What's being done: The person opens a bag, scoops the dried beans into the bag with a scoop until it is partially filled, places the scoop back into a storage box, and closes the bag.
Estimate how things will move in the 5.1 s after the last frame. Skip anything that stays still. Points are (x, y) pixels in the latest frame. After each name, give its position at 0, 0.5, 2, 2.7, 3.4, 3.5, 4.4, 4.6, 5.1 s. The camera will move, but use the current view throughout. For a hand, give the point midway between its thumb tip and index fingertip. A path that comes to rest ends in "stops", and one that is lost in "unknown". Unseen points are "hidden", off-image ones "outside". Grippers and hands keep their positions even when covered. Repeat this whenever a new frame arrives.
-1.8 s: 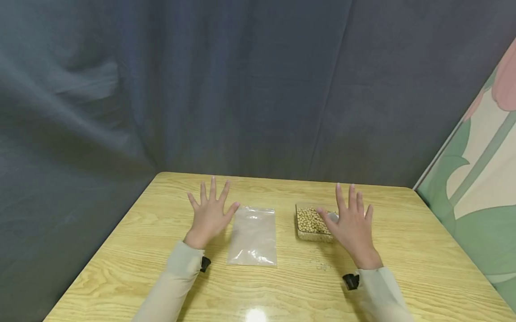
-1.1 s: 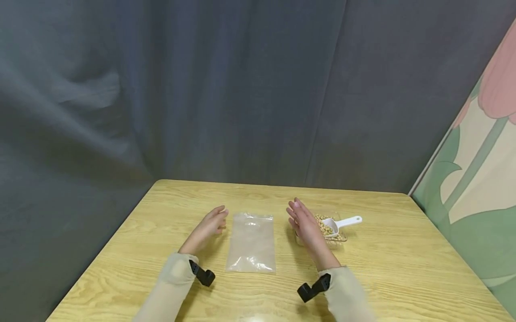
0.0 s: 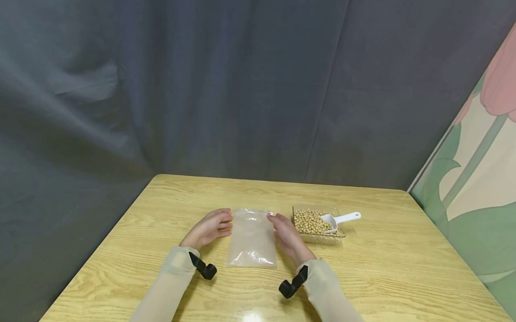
left hand: (236, 213) (238, 212) (250, 201) (259, 203) (262, 204) (262, 203) (267, 204) (271, 207) (271, 207)
right hand: (279, 216) (278, 217) (280, 216) (288, 204) (284, 209) (283, 209) (282, 208) stops

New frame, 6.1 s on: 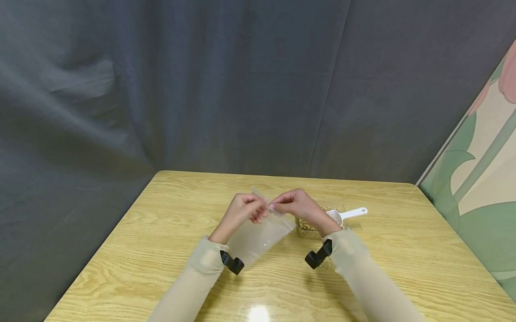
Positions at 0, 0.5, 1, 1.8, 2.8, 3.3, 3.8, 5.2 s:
left hand: (273, 205) (273, 206) (272, 207) (271, 209) (269, 211) (270, 213) (269, 218) (266, 201)
right hand: (276, 207) (275, 205) (275, 204) (276, 204) (275, 202) (277, 200) (278, 199) (285, 199)

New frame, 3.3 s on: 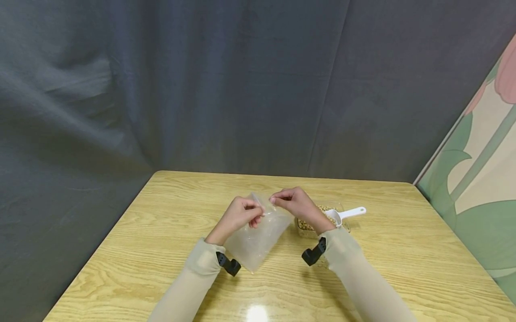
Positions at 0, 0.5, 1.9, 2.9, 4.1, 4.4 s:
left hand: (269, 213) (268, 218) (265, 201) (270, 202) stops

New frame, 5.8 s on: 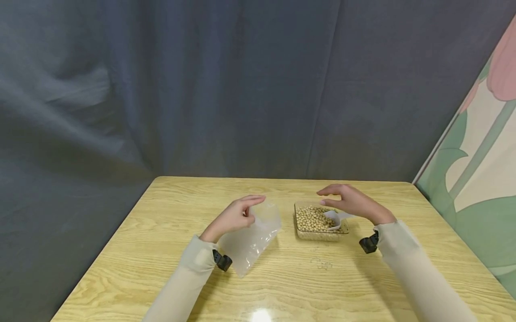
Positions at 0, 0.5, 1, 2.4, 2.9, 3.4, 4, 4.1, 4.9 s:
right hand: (325, 199) (342, 209) (347, 218) (341, 219) stops

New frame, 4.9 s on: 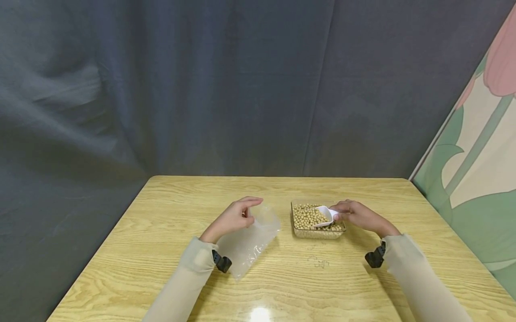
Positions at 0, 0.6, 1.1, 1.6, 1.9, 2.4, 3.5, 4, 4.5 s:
white plastic scoop: (325, 215) (324, 214) (323, 214) (321, 214) (320, 214) (319, 210) (297, 203) (286, 205) (284, 207)
right hand: (336, 214) (336, 213) (337, 213) (337, 213) (338, 212) (337, 208) (314, 201) (303, 203) (302, 202)

